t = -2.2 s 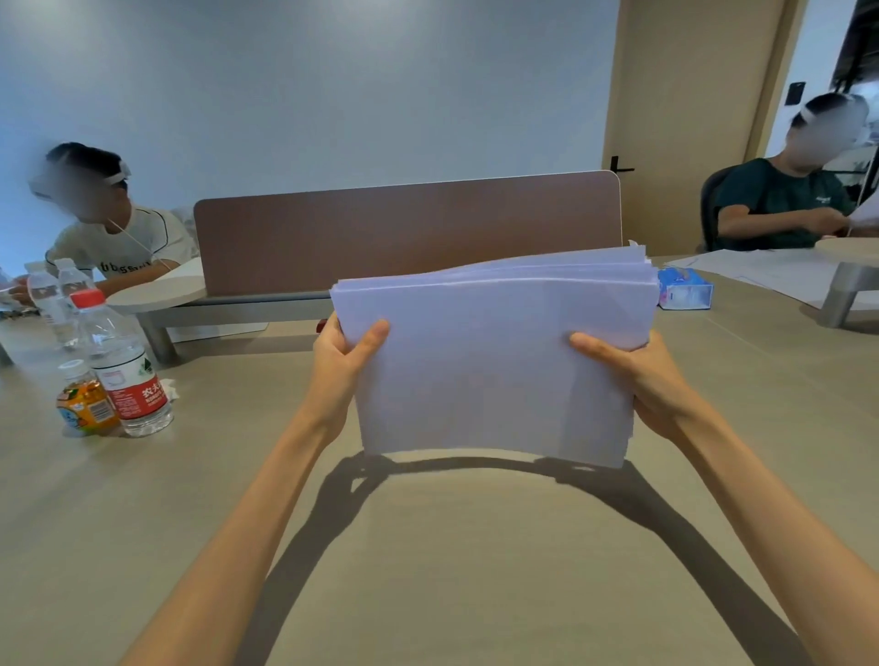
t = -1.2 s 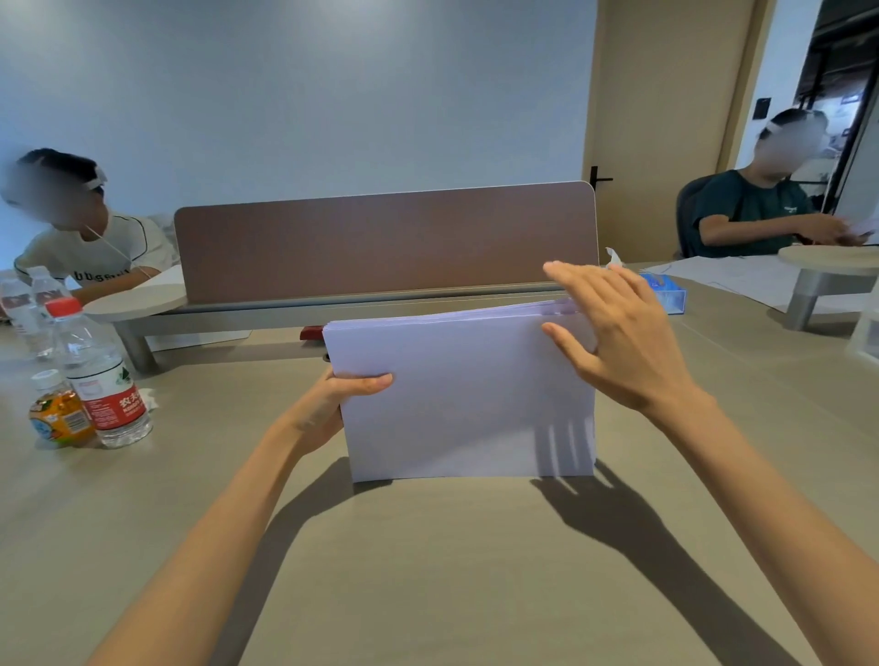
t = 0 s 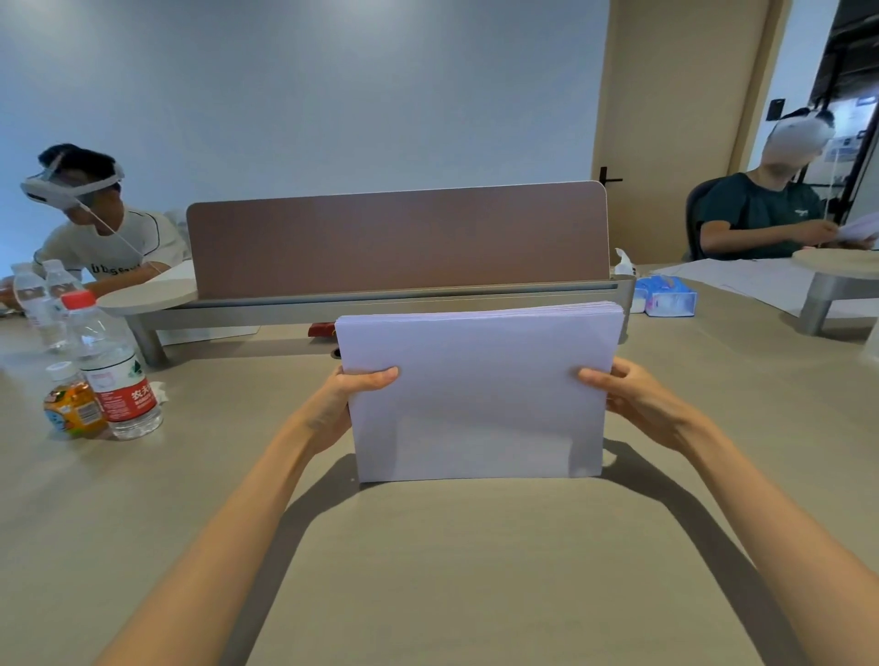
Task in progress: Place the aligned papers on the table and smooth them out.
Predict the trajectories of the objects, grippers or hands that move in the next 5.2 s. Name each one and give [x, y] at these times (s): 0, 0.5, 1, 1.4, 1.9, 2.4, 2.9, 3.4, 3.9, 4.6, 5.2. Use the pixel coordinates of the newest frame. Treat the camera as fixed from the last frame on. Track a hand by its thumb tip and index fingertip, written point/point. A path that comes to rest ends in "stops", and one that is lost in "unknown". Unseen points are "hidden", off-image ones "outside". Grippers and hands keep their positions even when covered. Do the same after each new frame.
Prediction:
stack of white paper: [478, 397] [483, 396] [489, 399] [489, 399] [495, 366] [489, 337] [467, 346] [476, 323] [480, 350] [482, 372] [481, 373]
left hand: [400, 374]/[406, 351] [346, 284]/[363, 309] [352, 302]/[363, 320] [366, 298]/[382, 332] [368, 276]/[366, 286] [437, 349]/[442, 332] [417, 360]/[425, 351] [424, 341]/[428, 334] [437, 371]/[434, 345] [432, 323]/[438, 305] [401, 273]/[383, 223]
right hand: [579, 376]/[562, 358] [558, 385]/[551, 355] [561, 381]/[553, 354] [563, 381]/[555, 355] [556, 329]/[549, 320] [504, 269]/[508, 271] [496, 278]/[539, 149] [530, 292]/[518, 277] [522, 336]/[524, 312] [530, 307]/[518, 281] [559, 262]/[572, 220]

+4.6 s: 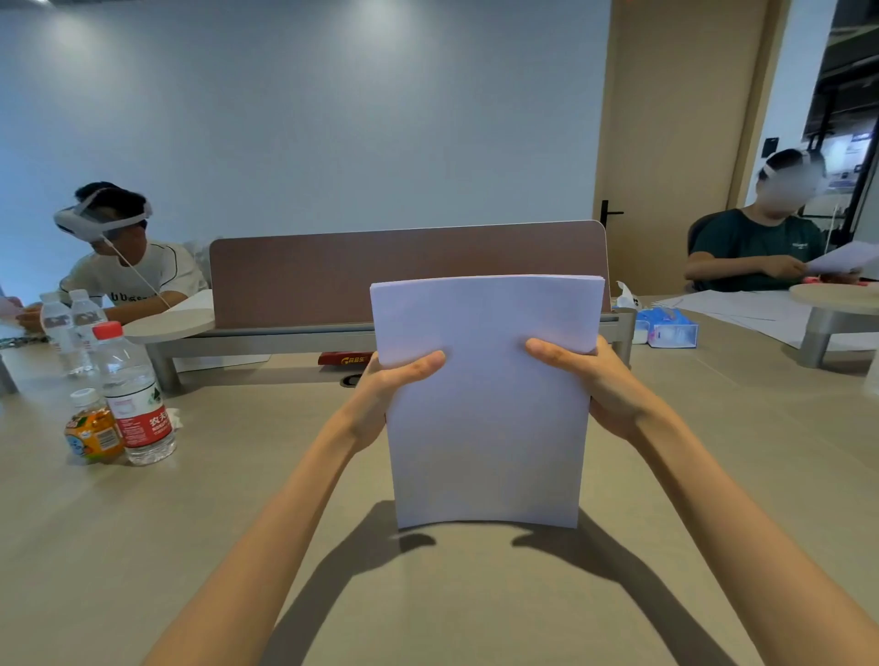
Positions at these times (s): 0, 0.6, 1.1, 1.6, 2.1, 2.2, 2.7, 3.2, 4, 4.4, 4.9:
stack of white paper: [488, 405] [487, 406] [490, 406] [499, 414] [569, 455] [581, 457] [590, 443] [581, 443] [581, 438] [585, 431] [593, 431]
left hand: [441, 358]/[447, 341] [413, 312]/[397, 267] [390, 307]/[413, 302] [399, 297]/[417, 308] [489, 376]/[498, 387] [500, 386]/[510, 396] [518, 385]/[520, 396] [507, 384]/[509, 398] [504, 370]/[498, 384] [508, 387]/[497, 392] [519, 404]/[502, 411]
right hand: [533, 344]/[522, 319] [559, 303]/[571, 265] [544, 315]/[541, 305] [562, 306]/[551, 310] [598, 375]/[594, 387] [601, 385]/[601, 395] [623, 384]/[630, 392] [616, 386]/[619, 402] [610, 379]/[621, 375] [638, 394]/[647, 389] [661, 419]/[670, 413]

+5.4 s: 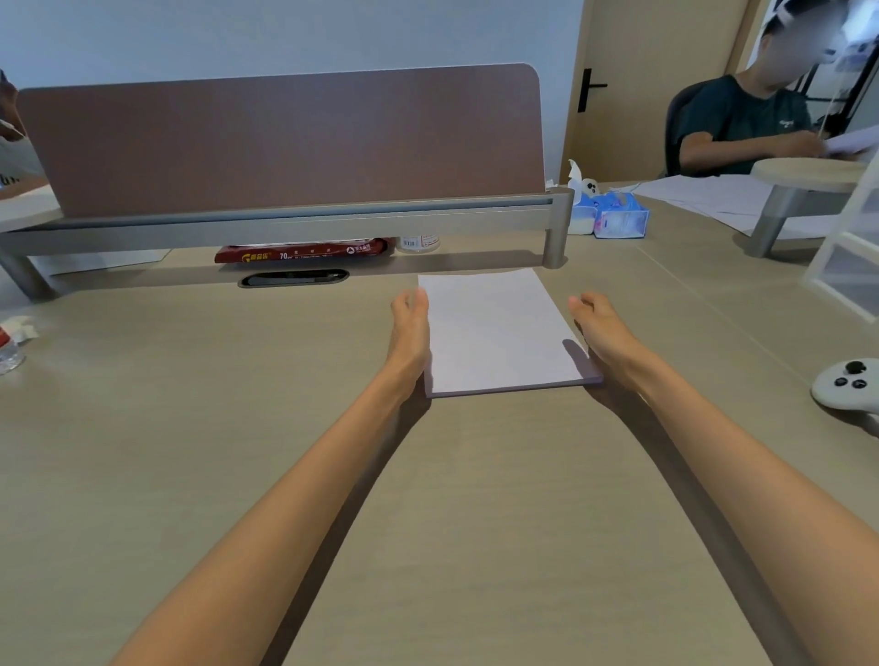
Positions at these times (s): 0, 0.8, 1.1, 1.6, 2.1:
left hand: [420, 291]/[418, 295] [484, 340]/[480, 313] [484, 340]/[478, 315] [473, 280]/[469, 263] [472, 296]/[470, 278]
right hand: [569, 297]/[578, 294] [508, 332]/[509, 308] [507, 335]/[507, 311] [500, 273]/[504, 261] [496, 290]/[499, 273]

